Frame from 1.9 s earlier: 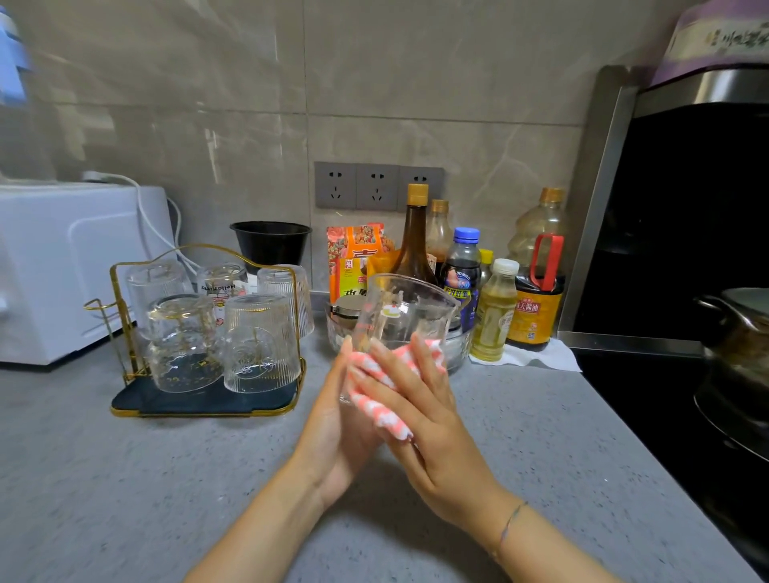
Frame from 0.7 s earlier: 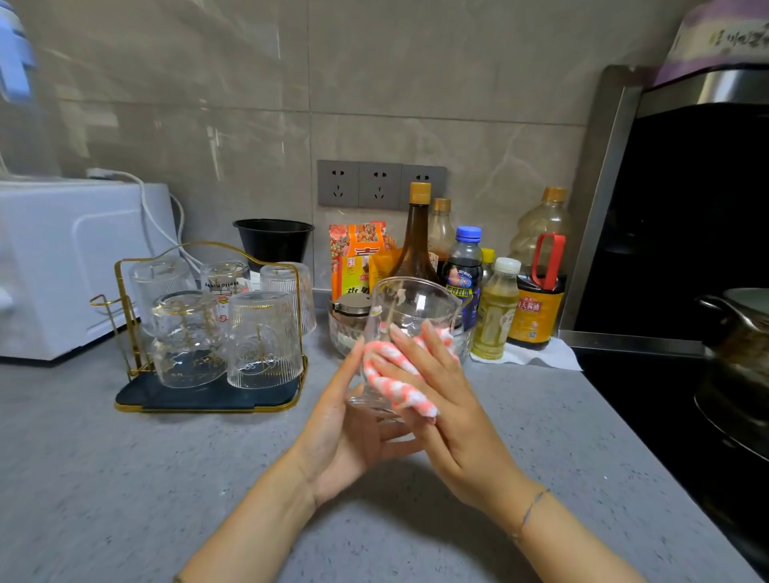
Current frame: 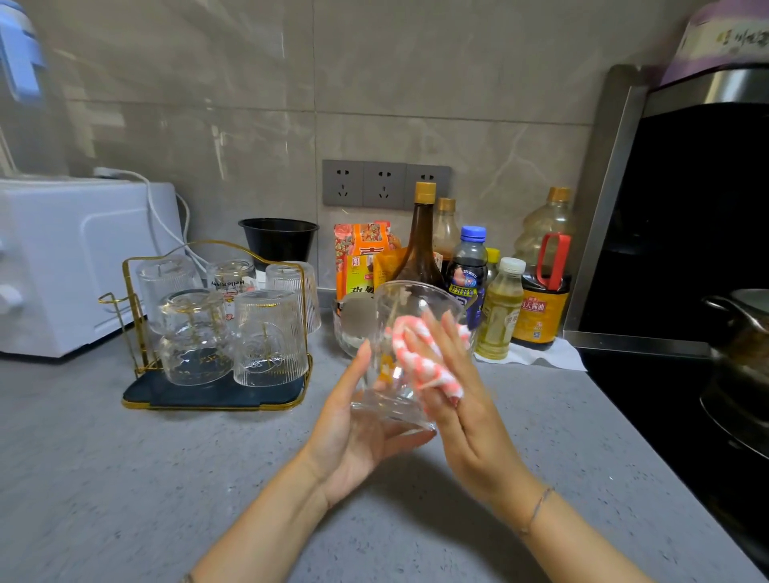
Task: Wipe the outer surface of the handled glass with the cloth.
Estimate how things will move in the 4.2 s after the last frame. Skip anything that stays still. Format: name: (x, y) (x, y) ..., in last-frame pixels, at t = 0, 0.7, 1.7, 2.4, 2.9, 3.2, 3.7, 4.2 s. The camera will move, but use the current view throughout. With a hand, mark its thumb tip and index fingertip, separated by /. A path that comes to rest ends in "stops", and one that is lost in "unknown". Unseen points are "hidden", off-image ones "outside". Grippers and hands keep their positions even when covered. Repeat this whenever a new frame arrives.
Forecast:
clear glass mug with handle and cartoon print: (411, 355) (424, 372) (415, 366) (384, 340) (410, 366) (414, 365) (374, 346) (405, 364)
pink and white striped cloth: (427, 356) (455, 335) (443, 343) (397, 374) (444, 331) (452, 328) (412, 370) (460, 326)
left hand: (374, 347)/(425, 366) (403, 347)/(436, 364) (382, 348)/(435, 378) (356, 339)/(408, 347) (421, 376)/(427, 361) (425, 382)/(439, 361) (352, 337)/(403, 349) (394, 353)/(420, 356)
right hand: (421, 372)/(414, 310) (459, 346)/(447, 291) (453, 350)/(444, 297) (399, 393)/(381, 337) (443, 347)/(441, 291) (446, 345)/(450, 285) (418, 382)/(394, 333) (458, 340)/(453, 294)

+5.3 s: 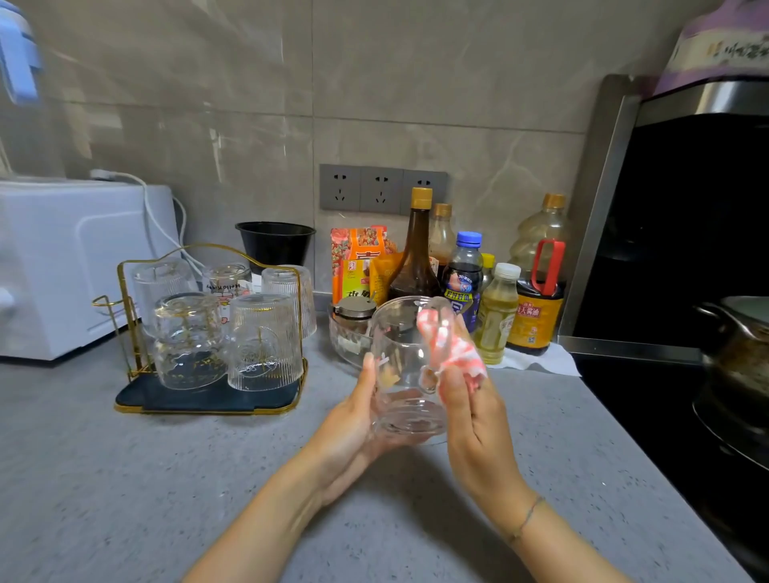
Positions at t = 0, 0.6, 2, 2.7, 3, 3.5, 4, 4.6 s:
clear glass mug with handle and cartoon print: (411, 365) (384, 359) (424, 422) (419, 402) (412, 409) (423, 401) (420, 412) (411, 407)
pink and white striped cloth: (451, 346) (415, 375) (436, 417) (424, 398) (413, 416) (433, 397) (420, 414) (408, 416)
left hand: (374, 355)/(428, 363) (387, 369)/(422, 359) (393, 383)/(439, 411) (376, 363)/(416, 392) (373, 354)/(383, 356) (368, 357)/(375, 367) (377, 365)/(388, 364) (370, 350)/(384, 369)
right hand: (448, 358)/(436, 320) (412, 383)/(403, 340) (436, 398)/(428, 407) (409, 431)/(399, 403) (404, 477)/(371, 415) (419, 415)/(403, 384) (411, 452)/(388, 406) (399, 477)/(375, 411)

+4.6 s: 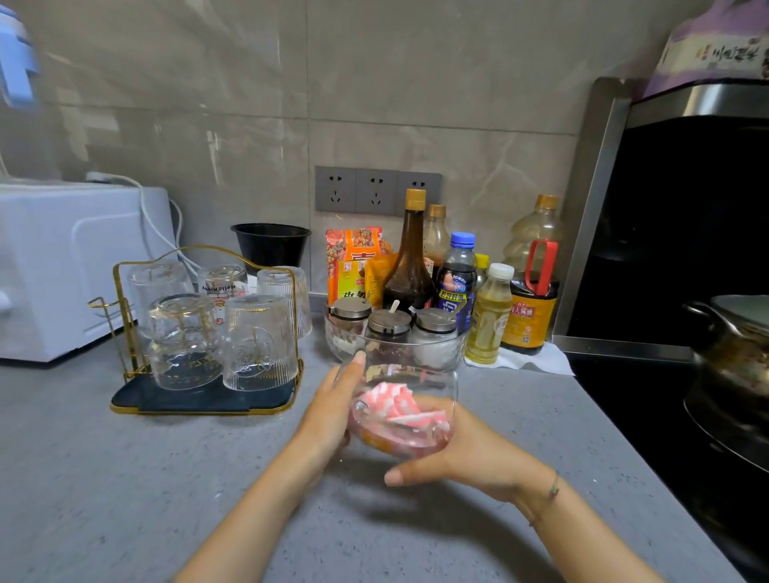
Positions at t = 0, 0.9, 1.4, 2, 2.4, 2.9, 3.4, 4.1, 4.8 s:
clear glass mug with handle and cartoon print: (404, 406) (409, 392) (393, 475) (390, 474) (376, 531) (388, 485) (371, 503) (376, 504) (353, 527)
pink and white striped cloth: (400, 415) (409, 393) (395, 477) (382, 488) (363, 563) (388, 487) (375, 523) (379, 526) (361, 551)
left hand: (363, 350)/(377, 368) (351, 326)/(396, 361) (288, 387)/(330, 384) (286, 353)/(357, 393) (280, 400)/(321, 404) (289, 389)/(338, 396) (294, 424)/(312, 378) (308, 394)/(335, 426) (278, 447)/(311, 355)
right hand: (391, 474)/(367, 410) (396, 427)/(379, 398) (367, 537)/(342, 446) (369, 534)/(338, 482) outside/(304, 535) (362, 552)/(343, 466) outside/(324, 478) outside/(326, 514) (351, 531)/(311, 510)

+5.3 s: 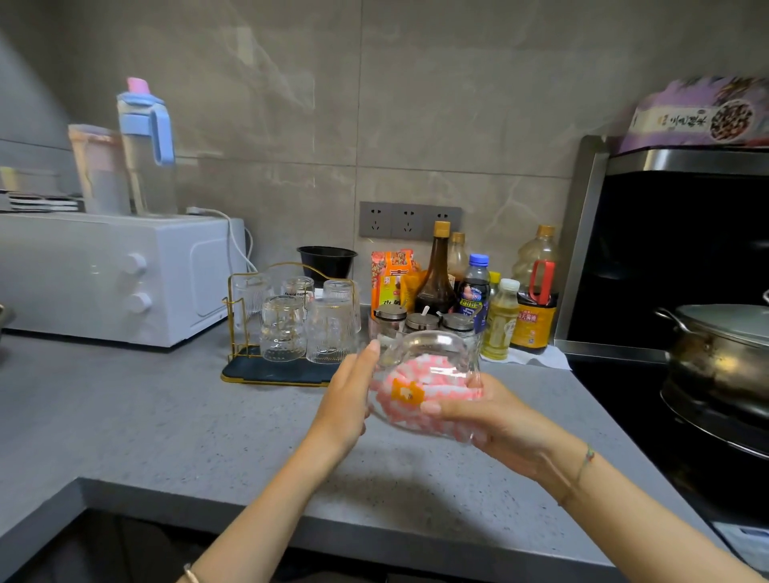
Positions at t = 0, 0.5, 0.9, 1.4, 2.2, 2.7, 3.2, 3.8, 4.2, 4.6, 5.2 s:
clear glass mug with handle and cartoon print: (423, 392) (431, 403) (429, 401) (436, 402) (419, 423) (403, 393) (391, 376) (395, 359) (401, 354) (401, 360) (401, 390)
pink and white striped cloth: (425, 393) (433, 402) (435, 392) (442, 407) (456, 394) (476, 330) (413, 358) (431, 355) (448, 336) (448, 343) (455, 306)
left hand: (377, 342)/(393, 368) (395, 349)/(401, 337) (381, 339)/(401, 371) (401, 369)/(405, 343) (421, 393)/(427, 417) (405, 349)/(430, 394) (387, 331)/(430, 382) (377, 313)/(434, 361) (382, 310)/(435, 349) (388, 317)/(436, 357) (415, 399)/(407, 364)
right hand: (412, 421)/(402, 389) (439, 368)/(408, 380) (417, 405)/(404, 386) (450, 399)/(403, 381) (448, 423)/(421, 395) (471, 313)/(458, 302) (406, 394)/(410, 336) (421, 387)/(412, 351) (430, 371)/(422, 334) (431, 373)/(425, 340) (450, 281)/(438, 273)

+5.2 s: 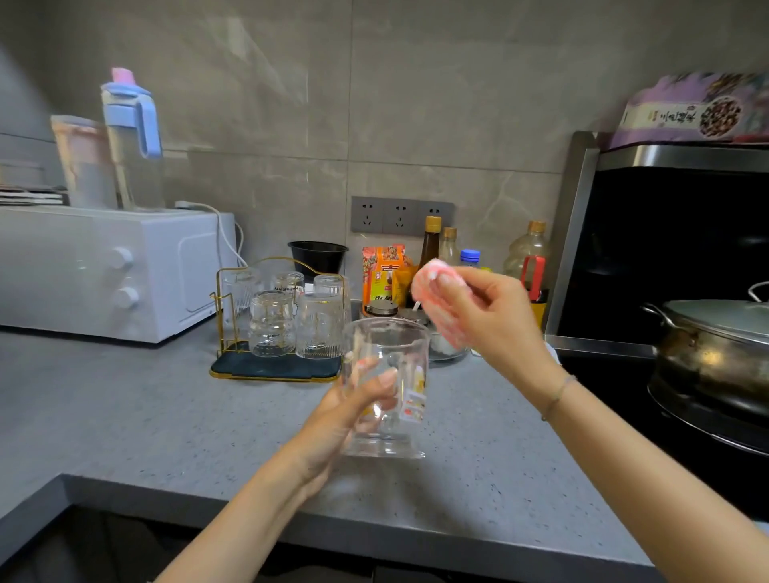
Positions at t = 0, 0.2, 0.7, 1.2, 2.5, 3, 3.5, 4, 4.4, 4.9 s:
clear glass mug with handle and cartoon print: (386, 385) (387, 387) (414, 393) (416, 376) (408, 373) (413, 368) (413, 371) (414, 358) (415, 357) (408, 354)
pink and white striped cloth: (441, 301) (426, 334) (439, 334) (439, 317) (442, 326) (463, 313) (453, 312) (471, 298) (452, 296) (460, 297)
left hand: (398, 393)/(394, 359) (398, 393)/(396, 357) (425, 374)/(419, 361) (428, 352)/(416, 335) (405, 361)/(423, 342) (388, 331)/(447, 369) (412, 337)/(437, 339) (366, 318)/(440, 359) (433, 366)/(410, 311) (383, 333)/(455, 360)
right hand: (436, 275)/(424, 268) (421, 287)/(398, 306) (407, 304)/(412, 334) (409, 297)/(410, 317) (436, 293)/(427, 322) (437, 281)/(428, 303) (437, 282)/(431, 308) (460, 260)/(450, 298) (438, 261)/(430, 289) (449, 263)/(434, 296)

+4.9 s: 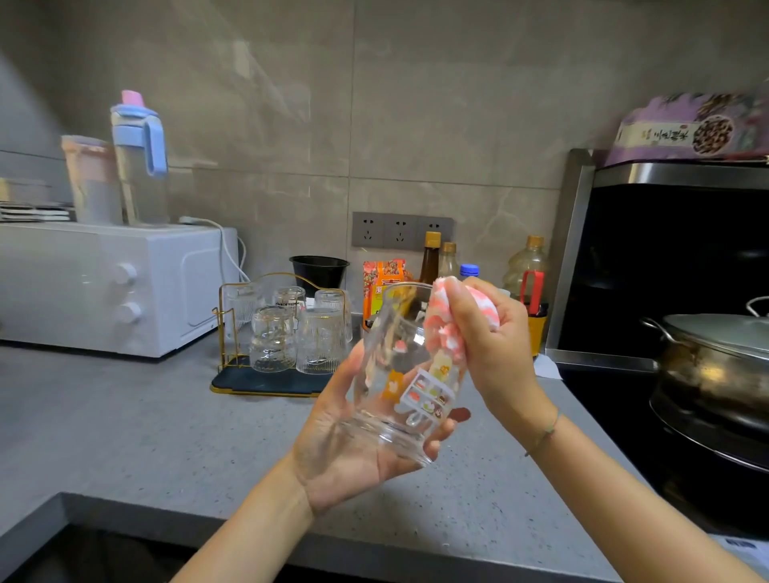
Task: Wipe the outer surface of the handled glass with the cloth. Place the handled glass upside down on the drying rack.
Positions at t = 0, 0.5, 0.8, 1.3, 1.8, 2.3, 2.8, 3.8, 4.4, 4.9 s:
clear glass mug with handle and cartoon print: (408, 373) (420, 373) (403, 376) (402, 370) (362, 367) (319, 415) (322, 419) (170, 306) (184, 276) (214, 298)
pink and white striped cloth: (459, 317) (450, 316) (445, 325) (444, 319) (432, 338) (392, 446) (401, 439) (401, 439) (401, 439) hidden
left hand: (384, 353)/(455, 378) (440, 375)/(424, 339) (390, 364)/(427, 363) (423, 350)/(425, 324) (353, 341)/(411, 356) (310, 375)/(338, 411) (312, 375)/(339, 408) (103, 292)/(189, 313) (142, 277)/(184, 275) (161, 302)/(200, 301)
right hand: (448, 283)/(433, 315) (431, 282)/(429, 311) (441, 295)/(424, 315) (429, 283)/(419, 309) (432, 308)/(405, 322) (394, 421)/(388, 428) (344, 458)/(348, 382) (168, 303)/(141, 247) (180, 257)/(188, 216) (206, 275)/(211, 242)

